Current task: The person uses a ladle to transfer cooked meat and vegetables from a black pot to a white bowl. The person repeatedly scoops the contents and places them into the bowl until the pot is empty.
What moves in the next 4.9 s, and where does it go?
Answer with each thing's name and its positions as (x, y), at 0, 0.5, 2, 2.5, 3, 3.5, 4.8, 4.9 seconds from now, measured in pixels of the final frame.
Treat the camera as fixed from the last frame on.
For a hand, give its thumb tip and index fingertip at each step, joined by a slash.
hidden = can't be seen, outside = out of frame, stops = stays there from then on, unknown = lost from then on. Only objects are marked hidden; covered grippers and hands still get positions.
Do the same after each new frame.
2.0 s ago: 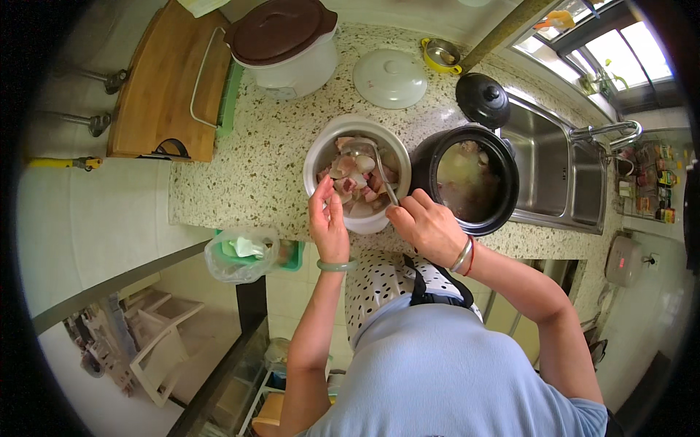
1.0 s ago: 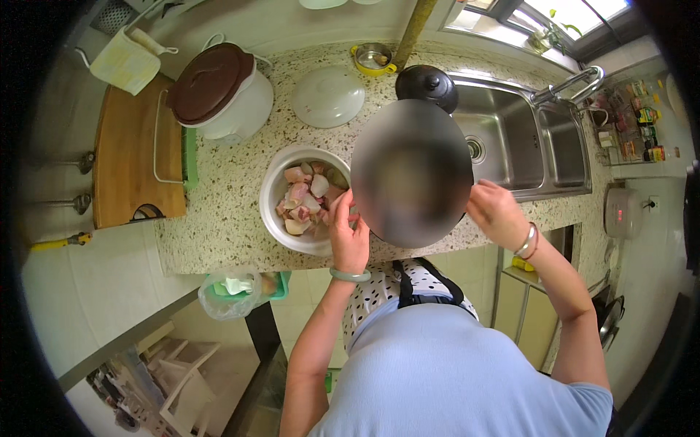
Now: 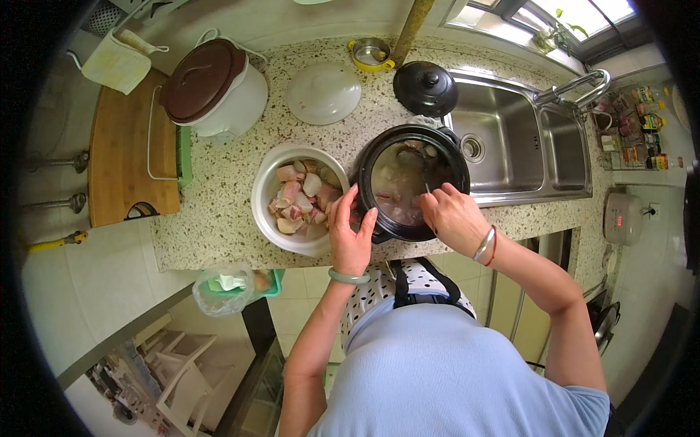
metal ladle: (422, 177) (417, 184) (407, 201) (418, 194) (420, 185) (333, 215) (422, 165) (434, 177)
small pale meat piece: hidden hidden (376, 194) (387, 190) (385, 181) (312, 216) (302, 229) (302, 229)
left hand: (372, 212)/(355, 187) (373, 211)/(356, 186) (371, 210)/(355, 185) (337, 202)/(348, 184) (326, 197)/(341, 178) (262, 228)/(271, 205) (332, 205)/(322, 185) (353, 204)/(338, 181)
right hand: (427, 212)/(432, 209) (425, 186)/(418, 192) (434, 202)/(424, 212) (466, 178)/(453, 195) (477, 167)/(462, 186) (368, 196)/(359, 211) (477, 202)/(465, 208) (464, 211)/(460, 209)

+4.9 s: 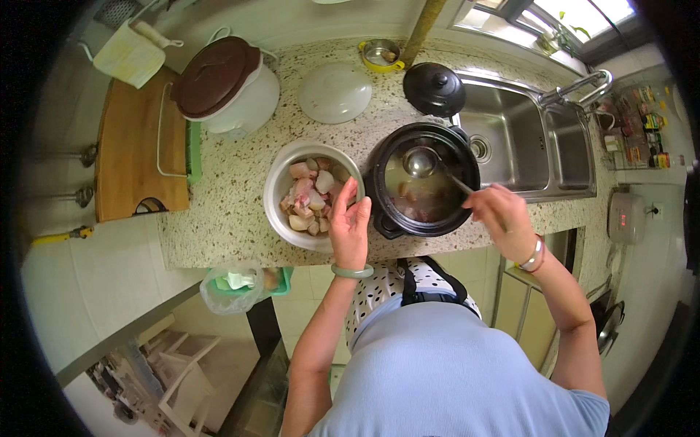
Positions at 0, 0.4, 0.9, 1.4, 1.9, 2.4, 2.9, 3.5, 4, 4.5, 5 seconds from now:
metal ladle: (446, 174) (437, 179) (427, 180) (417, 186) (423, 189) (430, 192) (441, 190) (446, 182) (363, 188) (342, 204) (348, 188)
scoop of white and yellowish chunks: hidden hidden hidden hidden (392, 187) (399, 189) (410, 185) (414, 174) (336, 187) (330, 190) (326, 186)
left hand: (365, 201)/(350, 178) (379, 206)/(360, 182) (381, 206)/(362, 182) (381, 205)/(362, 182) (381, 206)/(364, 182) (382, 205)/(367, 181) (360, 195)/(364, 178) (355, 185)/(363, 166) (282, 212)/(291, 190) (279, 219)/(287, 198) (285, 214)/(292, 194)
right hand: (475, 207)/(471, 204) (439, 210)/(446, 209) (434, 181)/(431, 184) (431, 185)/(424, 194) (447, 179)/(437, 192) (467, 178)/(455, 193) (486, 178)/(473, 194) (503, 170)/(489, 188) (402, 167)/(391, 184) (365, 248)/(362, 241) (374, 222)/(370, 219)

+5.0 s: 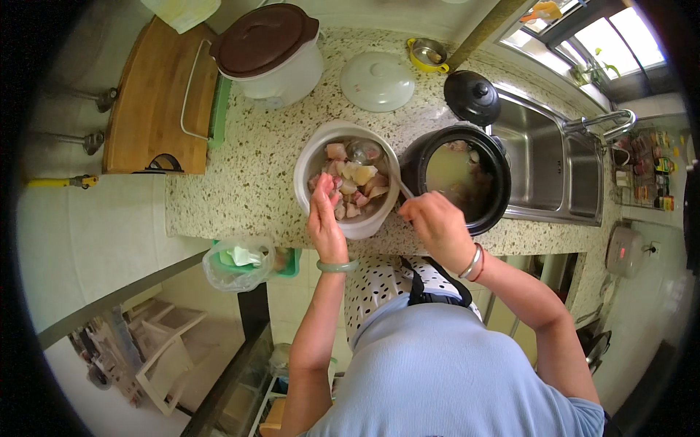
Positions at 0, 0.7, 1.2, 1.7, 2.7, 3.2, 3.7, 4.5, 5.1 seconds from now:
metal ladle: (393, 175) (479, 193) (476, 176) (480, 163) (465, 177) (457, 173) (455, 189) (448, 187) (468, 192)
large pale vegetable slice: hidden hidden hidden hidden hidden hidden hidden (431, 183) (446, 185)
left hand: (318, 193)/(325, 174) (412, 188)/(398, 164) (418, 192)/(405, 164) (419, 193)/(407, 164) (416, 194)/(402, 166) (413, 195)/(400, 168) (410, 194)/(396, 168) (408, 194)/(398, 170) (402, 188)/(400, 170)
right hand: (414, 213)/(410, 209) (507, 187)/(495, 200) (485, 149)/(476, 163) (504, 158)/(490, 165) (469, 208)/(469, 199) (458, 200)/(459, 195) (464, 200)/(457, 203) (470, 185)/(457, 194) (509, 185)/(495, 196)

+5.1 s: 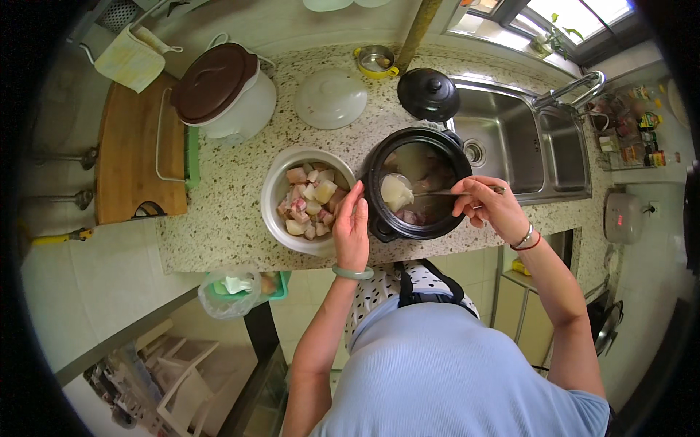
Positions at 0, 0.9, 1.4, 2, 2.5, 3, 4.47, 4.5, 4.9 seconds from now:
metal ladle: (427, 193) (361, 186) (334, 221) (345, 206) (447, 167) (439, 182) (442, 208) (443, 204) (447, 196)
large pale vegetable slice: (396, 192) (324, 194) (310, 225) (302, 227) stops
left hand: (363, 200)/(359, 183) (302, 214)/(298, 194) (286, 226)/(285, 210) (285, 225)/(281, 208) (355, 208)/(344, 190) (379, 209)/(362, 186) stops
right hand: (468, 179)/(456, 193) (405, 162)/(391, 179) (365, 251)/(359, 246) (378, 245)/(369, 237) (499, 191)/(485, 195) (460, 215)/(461, 209) (460, 206)/(456, 213) (460, 202)/(456, 210) (472, 175)/(466, 191)

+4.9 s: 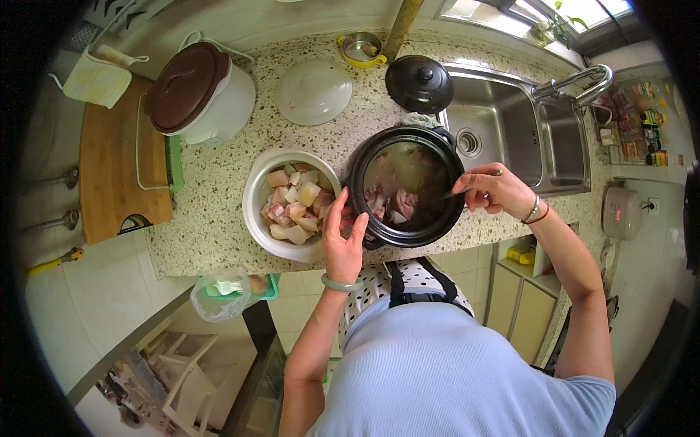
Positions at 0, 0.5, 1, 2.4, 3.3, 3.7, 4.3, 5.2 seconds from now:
metal ladle: (437, 199) (441, 192) (429, 191) (298, 197) (420, 172) (433, 182) (435, 202) (421, 210)
pink meat chunk: (406, 203) (406, 191) (397, 184) (285, 191) stops
left hand: (365, 214)/(347, 190) (363, 214)/(347, 190) (339, 210)/(333, 189) (282, 235)/(275, 219) (330, 215)/(317, 194) (368, 209)/(347, 184) (368, 210)/(347, 187) (362, 211)/(346, 188)
right hand: (465, 177)/(458, 193) (474, 172)/(466, 189) (495, 158)/(482, 180) (341, 241)/(332, 232) (469, 210)/(460, 208) (460, 217)/(453, 206) (463, 213)/(460, 214) (453, 198)/(447, 213)

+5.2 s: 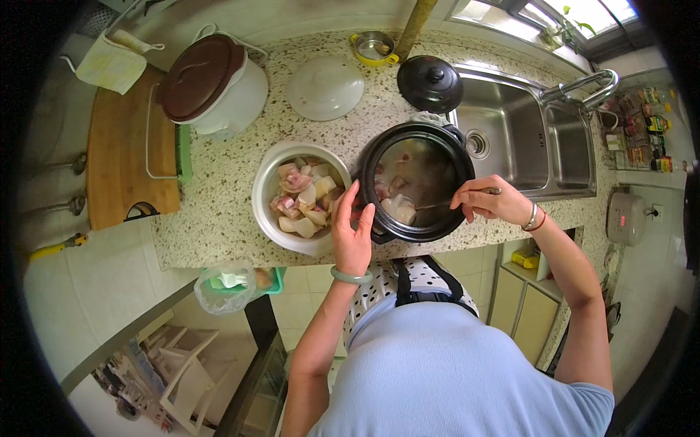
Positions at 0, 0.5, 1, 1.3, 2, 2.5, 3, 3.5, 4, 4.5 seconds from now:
metal ladle: (431, 205) (435, 197) (435, 186) (386, 187) (336, 213) (341, 214) (336, 198) (328, 198) (328, 198) (360, 184)
scoop of vegetable slices and meat: (399, 209) (400, 196) (398, 181) (345, 186) (314, 205) stops
left hand: (372, 205)/(357, 182) (362, 201)/(358, 182) (351, 197)/(350, 178) (310, 210)/(311, 188) (285, 228)/(284, 209) (287, 228)/(286, 208) (285, 232)/(278, 215) (292, 224)/(286, 208) (292, 225)/(292, 215) (312, 217)/(312, 209)
right hand: (462, 195)/(456, 209) (478, 185)/(468, 200) (502, 164)/(488, 183) (451, 157)/(438, 178) (362, 236)/(358, 232) (372, 256)/(362, 246) (382, 256)/(365, 244) (376, 259)/(363, 248) (377, 262)/(366, 251) (447, 231)/(434, 235)

